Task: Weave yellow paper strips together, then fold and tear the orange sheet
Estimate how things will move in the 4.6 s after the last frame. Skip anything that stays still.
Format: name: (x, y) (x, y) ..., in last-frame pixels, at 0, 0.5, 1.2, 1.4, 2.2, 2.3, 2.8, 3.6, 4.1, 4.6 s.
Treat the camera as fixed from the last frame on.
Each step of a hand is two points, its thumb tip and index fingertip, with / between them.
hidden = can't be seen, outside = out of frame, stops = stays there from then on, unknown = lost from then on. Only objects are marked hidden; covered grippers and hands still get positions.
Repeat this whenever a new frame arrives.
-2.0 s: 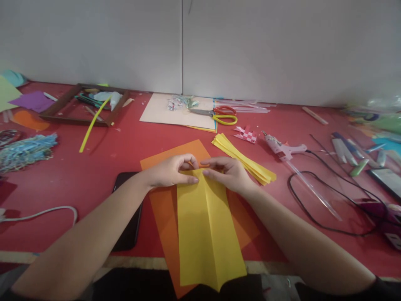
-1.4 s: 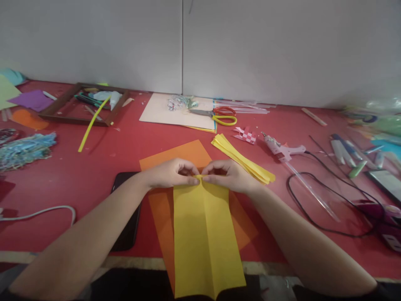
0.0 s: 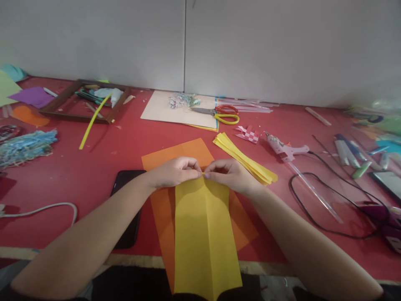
yellow paper sheet: (206, 234) (208, 230) (208, 213) (208, 209) (206, 196) (206, 196) (205, 195) (203, 194) (205, 190) (205, 190)
left hand: (203, 172)/(200, 178) (203, 169)/(199, 174) (200, 158)/(196, 162) (200, 156)/(195, 159) (198, 161)/(204, 152) (199, 160)/(205, 151) (198, 160)/(205, 151) (198, 158)/(202, 147) (198, 157)/(203, 151) (198, 157)/(202, 151)
right hand: (203, 176)/(205, 177) (203, 173)/(207, 174) (207, 161)/(213, 162) (207, 163)/(209, 161) (215, 153)/(212, 151) (214, 153)/(212, 152) (215, 153)/(212, 151) (215, 153)/(212, 150) (215, 153)/(214, 149) (216, 152)/(215, 150)

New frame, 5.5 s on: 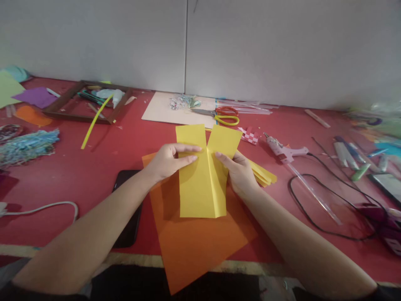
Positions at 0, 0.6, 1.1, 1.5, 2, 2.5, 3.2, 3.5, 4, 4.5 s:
yellow paper sheet: (206, 174) (209, 166) (210, 163) (213, 161) (212, 156) (213, 155) (212, 162) (215, 159) (215, 154) (219, 152)
left hand: (199, 158)/(200, 150) (203, 167)/(205, 157) (202, 164)/(203, 152) (202, 165)/(202, 143) (199, 160)/(202, 152) (199, 158)/(200, 149) (200, 163)/(201, 157) (200, 160)/(200, 152) (199, 163)/(201, 158) (199, 160)/(198, 152)
right hand: (216, 153)/(215, 148) (223, 148)/(221, 145) (218, 150)/(218, 146) (221, 149)/(221, 145) (217, 153)/(216, 147) (219, 151)/(217, 147) (217, 153)/(214, 149) (220, 150)/(218, 147) stops

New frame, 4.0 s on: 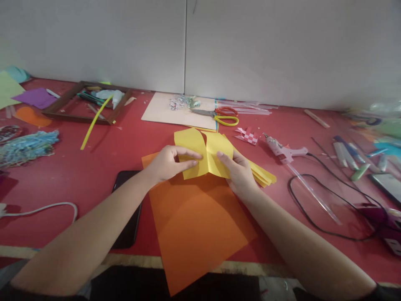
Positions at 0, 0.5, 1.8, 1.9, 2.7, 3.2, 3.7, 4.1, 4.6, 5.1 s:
yellow paper sheet: (214, 155) (218, 153) (232, 145) (236, 144) (219, 154) (194, 157) (209, 152) (212, 148) (216, 162) (212, 165)
yellow paper half-sheet: hidden hidden (191, 146) (190, 145) (189, 157) (182, 144) stops
left hand: (199, 163)/(200, 158) (198, 160)/(198, 153) (199, 162)/(197, 160) (199, 162)/(198, 153) (191, 149)/(205, 161) (182, 137)/(179, 139) (187, 139)/(183, 143) (194, 151)/(191, 148) (201, 163)/(204, 158) (200, 162)/(201, 160)
right hand: (219, 151)/(216, 148) (221, 149)/(219, 146) (234, 145)/(232, 143) (239, 143)/(237, 141) (224, 151)/(218, 155) (217, 152)/(221, 163) (269, 132)/(266, 151) (213, 166)/(215, 165) (204, 172)/(205, 164) (201, 175)/(202, 168)

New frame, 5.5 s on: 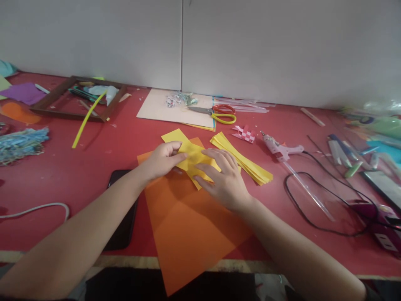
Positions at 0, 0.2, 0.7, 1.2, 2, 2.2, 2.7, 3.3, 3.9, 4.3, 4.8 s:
yellow paper sheet: (202, 161) (202, 164) (200, 160) (202, 154) (206, 160) (205, 165) (208, 164) (206, 162) (207, 161) (219, 144) (229, 153)
left hand: (195, 157)/(190, 157) (192, 155)/(191, 153) (191, 148)/(190, 147) (181, 140)/(181, 136) (196, 160)/(191, 155) (195, 163)/(191, 158) (197, 163)/(193, 161) (191, 159)/(195, 154) (201, 171)/(197, 162) (191, 149)/(188, 147) (199, 162)/(193, 140)
right hand: (197, 173)/(196, 168) (198, 175)/(197, 166) (194, 175)/(203, 157) (202, 170)/(210, 166) (202, 170)/(204, 169) (198, 175)/(201, 174) (198, 175)/(197, 170) (206, 167)/(201, 170) (208, 166)/(205, 169) (207, 171)/(205, 166) (203, 160)/(204, 161)

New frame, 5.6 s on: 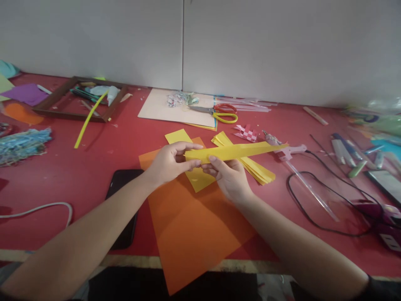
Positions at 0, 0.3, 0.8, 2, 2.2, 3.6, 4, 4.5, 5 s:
yellow paper sheet: (233, 151) (234, 151) (234, 151) (240, 148) (258, 143) (220, 148) (208, 160) (208, 162) (201, 157)
left hand: (203, 163)/(200, 148) (203, 163)/(202, 149) (204, 162)/(202, 149) (201, 163)/(195, 148) (194, 152)/(187, 142) (205, 169)/(199, 165) (207, 168)/(198, 167) (207, 176)/(200, 166) (204, 167)/(205, 154)
right hand: (210, 155)/(206, 160) (211, 155)/(207, 160) (211, 154)/(207, 160) (213, 153)/(215, 161) (226, 144)/(228, 150) (212, 155)/(218, 166) (213, 153)/(214, 164) (210, 156)/(215, 167) (205, 161)/(208, 167)

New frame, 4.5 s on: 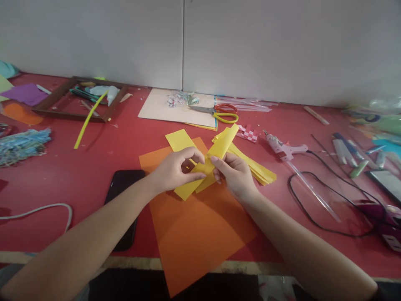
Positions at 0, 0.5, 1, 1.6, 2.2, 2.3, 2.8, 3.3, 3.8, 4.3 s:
yellow paper sheet: (209, 162) (202, 157) (203, 168) (191, 182) (193, 186) (193, 186) (194, 184) (196, 186) stops
left hand: (208, 176)/(201, 167) (205, 167)/(206, 154) (207, 176)/(209, 159) (206, 167)/(205, 163) (204, 170)/(209, 154) (204, 171)/(209, 152) (203, 167)/(205, 154) (205, 169)/(207, 157) (204, 168)/(209, 167) (204, 168)/(209, 169)
right hand: (211, 156)/(216, 167) (206, 161)/(209, 168) (216, 152)/(220, 160) (210, 157)/(212, 166) (210, 157)/(212, 166) (211, 156)/(212, 165) (211, 155)/(212, 163) (213, 154)/(218, 166) (211, 154)/(219, 166) (210, 156)/(216, 168)

